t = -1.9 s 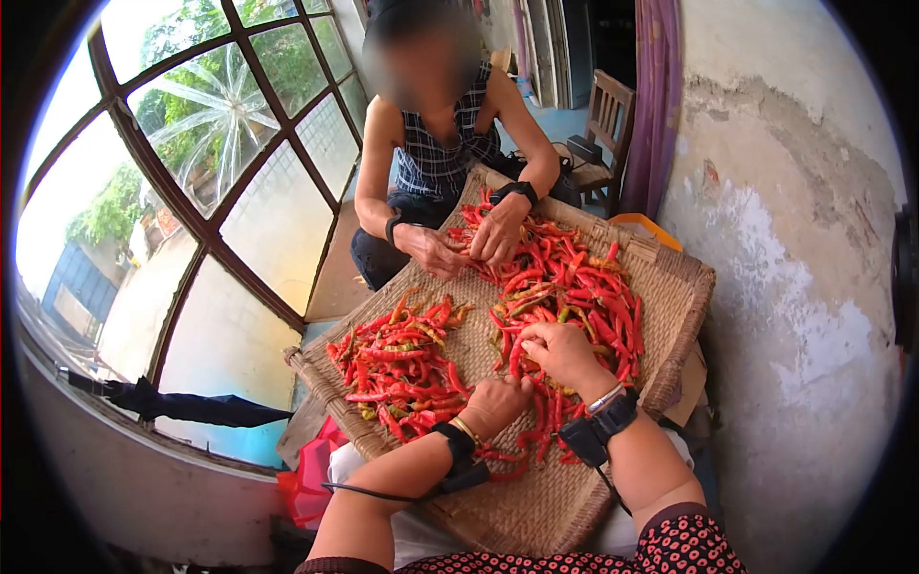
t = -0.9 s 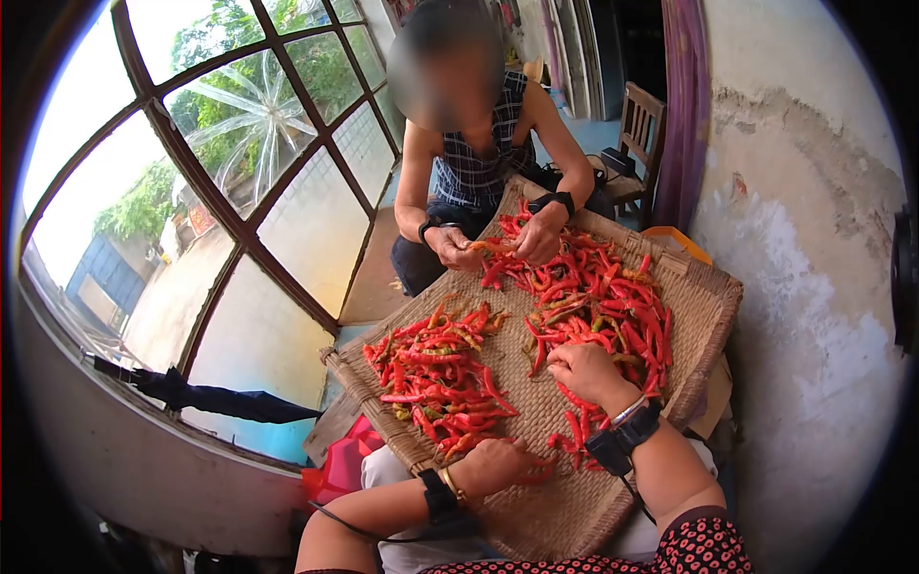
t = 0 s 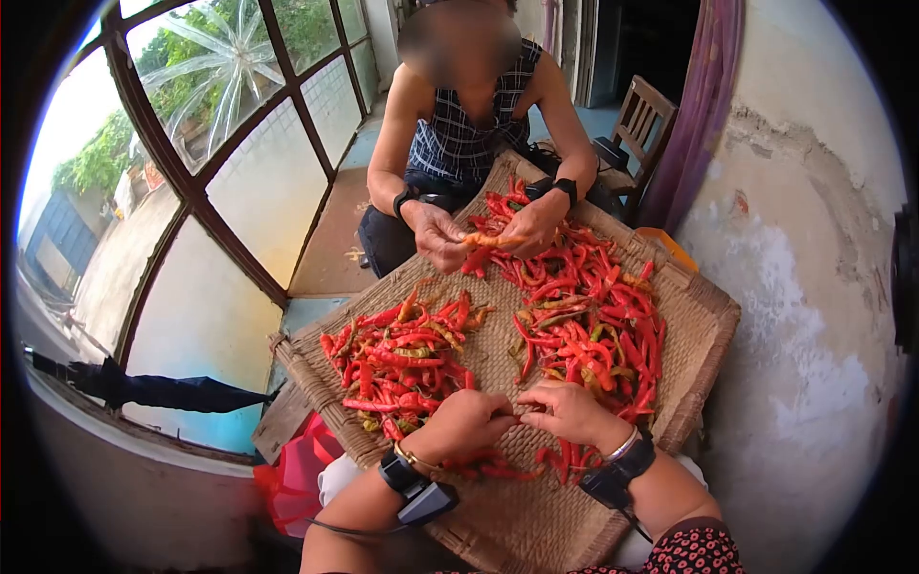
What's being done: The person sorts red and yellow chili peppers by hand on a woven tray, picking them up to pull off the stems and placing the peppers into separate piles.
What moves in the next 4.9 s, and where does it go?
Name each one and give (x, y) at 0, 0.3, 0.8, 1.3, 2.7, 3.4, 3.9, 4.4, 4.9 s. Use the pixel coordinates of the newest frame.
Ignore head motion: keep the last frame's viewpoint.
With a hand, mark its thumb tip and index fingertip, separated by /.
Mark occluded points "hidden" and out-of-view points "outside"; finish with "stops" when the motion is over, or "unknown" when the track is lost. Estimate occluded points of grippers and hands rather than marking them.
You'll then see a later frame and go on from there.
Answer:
red chili pepper: hidden hidden hidden hidden (512, 405) (521, 403) (514, 426) hidden hidden
left hand: (510, 422)/(506, 414) (502, 418)/(497, 411) (476, 405)/(477, 390) (473, 420)/(472, 410) (496, 407)/(503, 396) (508, 401)/(506, 391) (513, 412)/(510, 407) (478, 443)/(472, 428) (501, 403)/(496, 398)
right hand: (523, 419)/(519, 401) (527, 438)/(526, 431) (557, 360)/(561, 338) (529, 405)/(529, 393) (527, 397)/(524, 382) (528, 411)/(516, 379) (522, 418)/(519, 401) (554, 364)/(549, 353) (522, 408)/(517, 391)

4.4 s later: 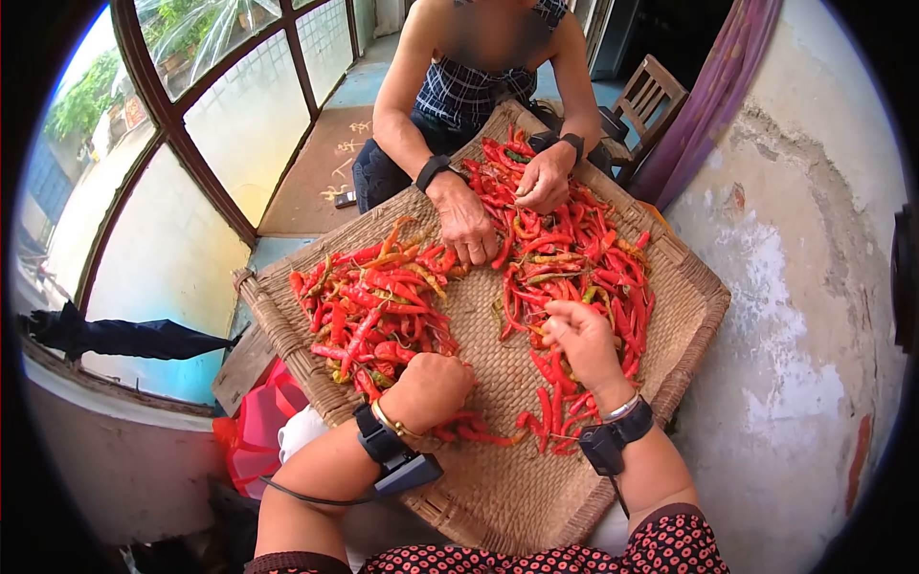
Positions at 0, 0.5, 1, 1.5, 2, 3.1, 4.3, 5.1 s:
left hand: (458, 402)/(452, 385) (492, 359)/(486, 353) (470, 362)/(456, 351) (485, 375)/(483, 356) (476, 334)/(473, 310) (466, 302)/(465, 296) (417, 320)/(420, 315) (477, 319)/(489, 323)
right hand: (550, 322)/(544, 309) (512, 367)/(507, 348) (515, 378)/(518, 381) (515, 362)/(513, 345) (513, 363)/(513, 346) (518, 361)/(514, 341) (515, 363)/(509, 349) (506, 375)/(495, 368)

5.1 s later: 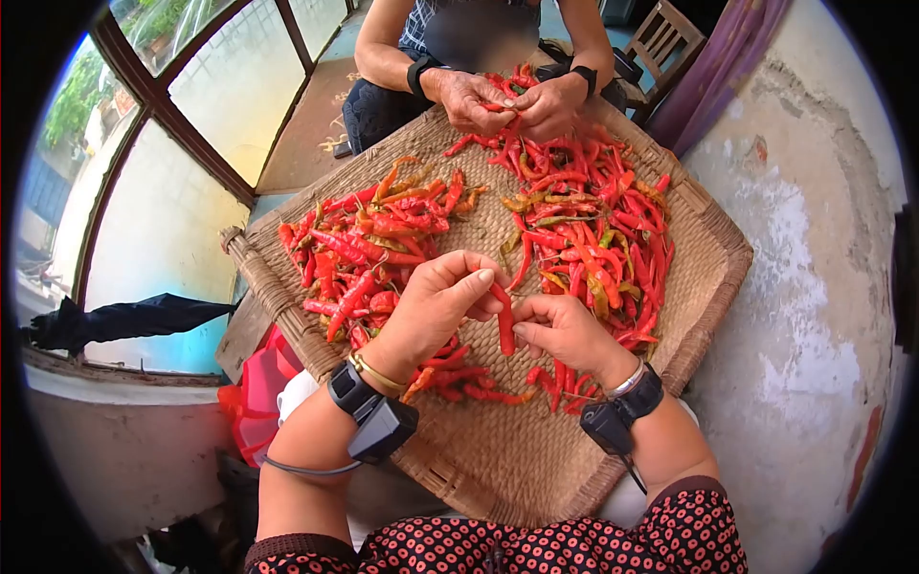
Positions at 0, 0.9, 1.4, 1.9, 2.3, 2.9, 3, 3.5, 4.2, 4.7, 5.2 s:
plump red chili pepper: hidden hidden hidden (532, 324) (521, 307) (489, 309) (489, 309) hidden hidden hidden hidden
long red chili pepper: hidden (522, 240) (522, 240) (522, 240) (522, 240) (539, 268) (543, 266) (510, 318) (499, 283) (508, 297) hidden
left hand: (479, 264)/(493, 269) (396, 300)/(388, 251) (467, 336)/(474, 311) (514, 339)/(536, 306) (520, 329)/(519, 279) (438, 289)/(441, 277) (432, 289)/(437, 280) (425, 290)/(422, 292) (507, 286)/(510, 292) (514, 298)/(518, 308) (483, 327)/(487, 307)
right hand: (514, 330)/(502, 320) (526, 303)/(519, 287) (519, 318)/(514, 303) (513, 331)/(501, 300) (525, 318)/(512, 292) (552, 291)/(541, 286) (548, 290)/(540, 292) (540, 341)/(530, 334) (560, 272)/(547, 249) (517, 334)/(515, 337) (526, 325)/(533, 332)

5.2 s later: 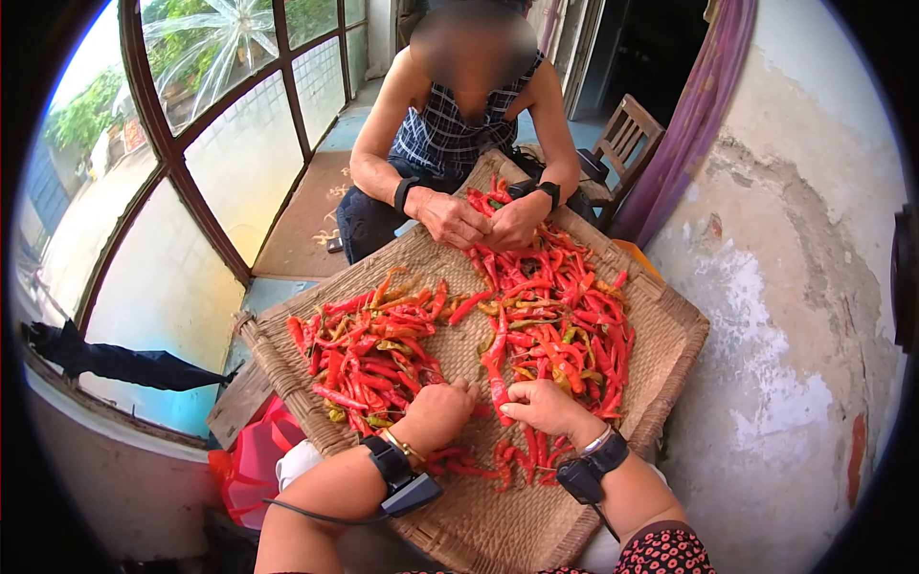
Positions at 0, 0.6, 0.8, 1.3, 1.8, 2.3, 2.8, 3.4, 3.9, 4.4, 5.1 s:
long red chili pepper: (498, 395) (492, 384) (484, 383) (466, 346) (466, 346) (466, 346) (466, 346) (466, 346) (466, 346) (466, 346) hidden
red chili pepper: hidden hidden hidden (505, 408) (531, 407) hidden hidden hidden hidden hidden hidden
left hand: (464, 412)/(467, 395) (492, 395)/(480, 388) (488, 381)/(490, 380) (460, 367)/(449, 352) (413, 354)/(413, 343) (438, 361)/(440, 352) (498, 409)/(499, 401) (497, 388)/(499, 381) (483, 424)/(484, 405) (474, 409)/(477, 381) (475, 408)/(487, 372)
right hand: (501, 409)/(507, 415) (526, 365)/(516, 356) (506, 395)/(494, 386) (522, 427)/(528, 421) (543, 440)/(556, 430) (518, 418)/(521, 400) (492, 423)/(493, 413) (491, 410)/(485, 415) (520, 375)/(512, 362) (506, 449)/(509, 433) (500, 434)/(504, 429)

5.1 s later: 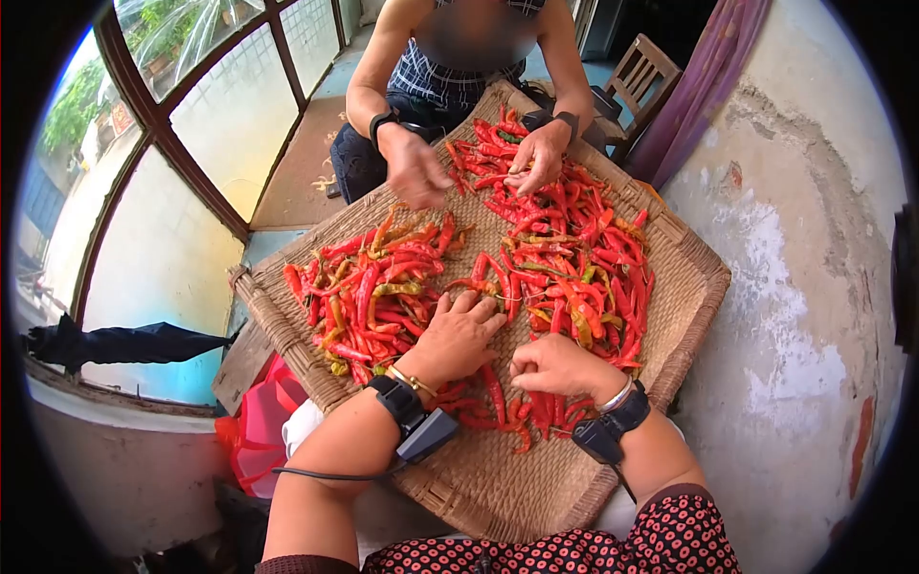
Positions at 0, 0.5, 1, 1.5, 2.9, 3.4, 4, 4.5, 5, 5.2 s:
left hand: (489, 355)/(501, 315) (481, 333)/(475, 321) (469, 330)/(463, 303) (500, 307)/(494, 301) (493, 402)/(500, 387) (523, 399)/(524, 394) (494, 341)/(497, 312) (472, 373)/(473, 362) (503, 346)/(507, 335) (522, 349)/(522, 338)
right hand: (516, 385)/(520, 379) (573, 279)/(573, 260) (526, 335)/(524, 324) (532, 348)/(533, 337) (529, 367)/(538, 357) (534, 358)/(540, 349) (538, 353)/(549, 346) (530, 364)/(539, 354) (520, 370)/(523, 347) (510, 387)/(506, 361)

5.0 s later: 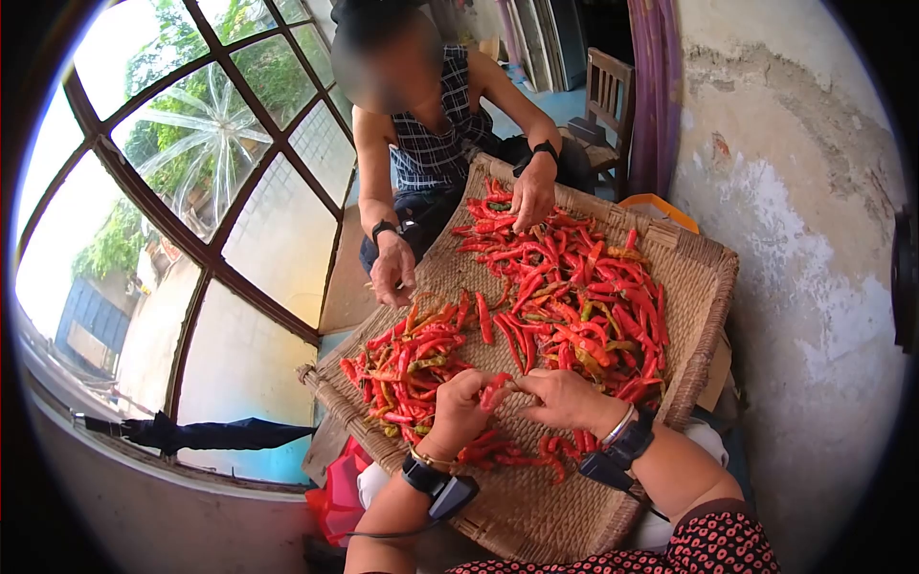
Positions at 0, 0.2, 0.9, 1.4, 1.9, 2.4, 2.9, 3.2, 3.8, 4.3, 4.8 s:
left hand: (501, 392)/(500, 383) (511, 392)/(510, 383) (496, 387)/(500, 382) (453, 314)/(465, 317) (510, 378)/(498, 378) (521, 389)/(513, 376) (554, 447)/(551, 435) (559, 453)/(558, 442) (505, 379)/(503, 380) (516, 345)/(508, 326) (488, 434)/(487, 420)
right hand: (518, 409)/(521, 391) (510, 425)/(509, 404) (525, 423)/(529, 415) (548, 400)/(560, 388) (548, 403)/(561, 391) (549, 411)/(561, 395) (552, 408)/(560, 399) (549, 413)/(559, 396) (551, 406)/(560, 393) (551, 409)/(560, 397) (550, 416)/(557, 403)

